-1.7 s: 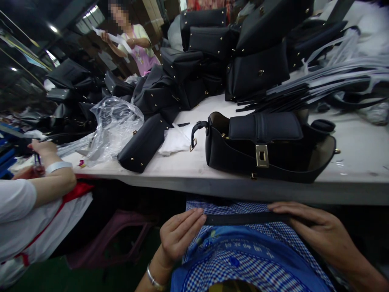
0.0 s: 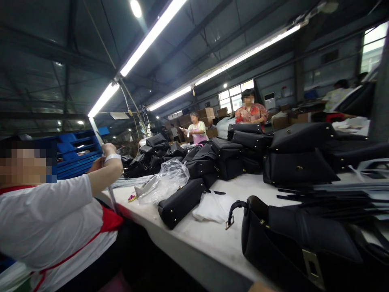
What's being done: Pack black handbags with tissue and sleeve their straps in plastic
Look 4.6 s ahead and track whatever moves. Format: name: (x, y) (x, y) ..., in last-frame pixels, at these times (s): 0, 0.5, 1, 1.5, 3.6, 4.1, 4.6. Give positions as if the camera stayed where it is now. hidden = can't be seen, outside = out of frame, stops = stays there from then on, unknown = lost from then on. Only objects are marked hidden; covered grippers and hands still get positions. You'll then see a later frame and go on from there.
black handbag with gold clasp: (304, 247) (304, 247) (304, 247) (333, 266) hidden hidden (307, 244)
black leather strap: hidden hidden outside (347, 234) hidden hidden outside

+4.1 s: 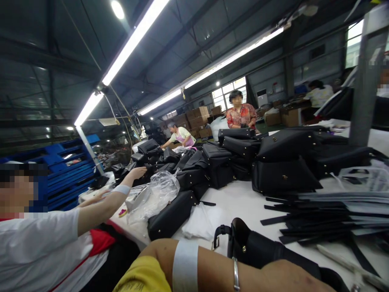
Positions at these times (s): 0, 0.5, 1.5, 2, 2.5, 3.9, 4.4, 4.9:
black handbag with gold clasp: hidden (284, 274) (284, 281) (282, 287) (276, 286) outside outside outside

